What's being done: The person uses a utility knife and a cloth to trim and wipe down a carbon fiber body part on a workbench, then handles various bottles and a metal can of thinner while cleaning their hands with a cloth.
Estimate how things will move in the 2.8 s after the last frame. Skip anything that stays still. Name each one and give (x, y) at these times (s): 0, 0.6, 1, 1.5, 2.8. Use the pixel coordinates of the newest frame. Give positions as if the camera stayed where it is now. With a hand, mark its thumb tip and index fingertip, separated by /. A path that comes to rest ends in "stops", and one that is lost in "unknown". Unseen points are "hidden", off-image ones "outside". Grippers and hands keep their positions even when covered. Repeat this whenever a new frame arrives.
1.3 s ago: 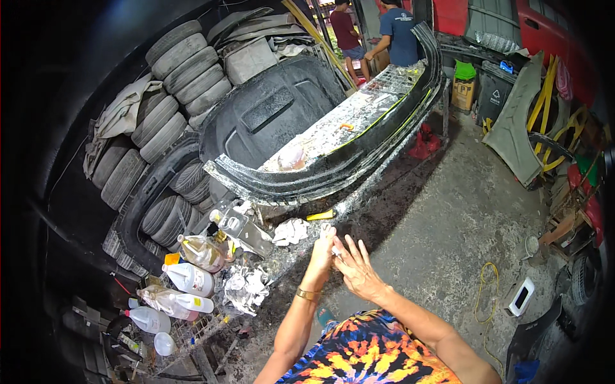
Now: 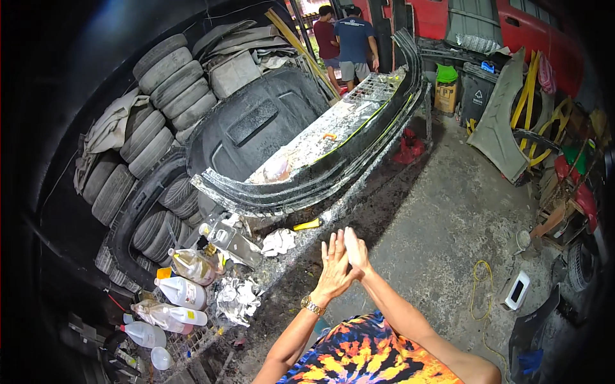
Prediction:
small white wiping cloth: (350, 250) (352, 256) (334, 248) (346, 255) (279, 247)
left hand: (362, 268)/(352, 240) (359, 277)/(355, 257) (354, 283)/(353, 261) (354, 295)/(351, 284) (274, 250)/(282, 242)
right hand: (349, 231)/(339, 241) (352, 242)/(351, 247) (349, 239)/(340, 241) (352, 250)/(342, 255) (263, 228)/(267, 212)

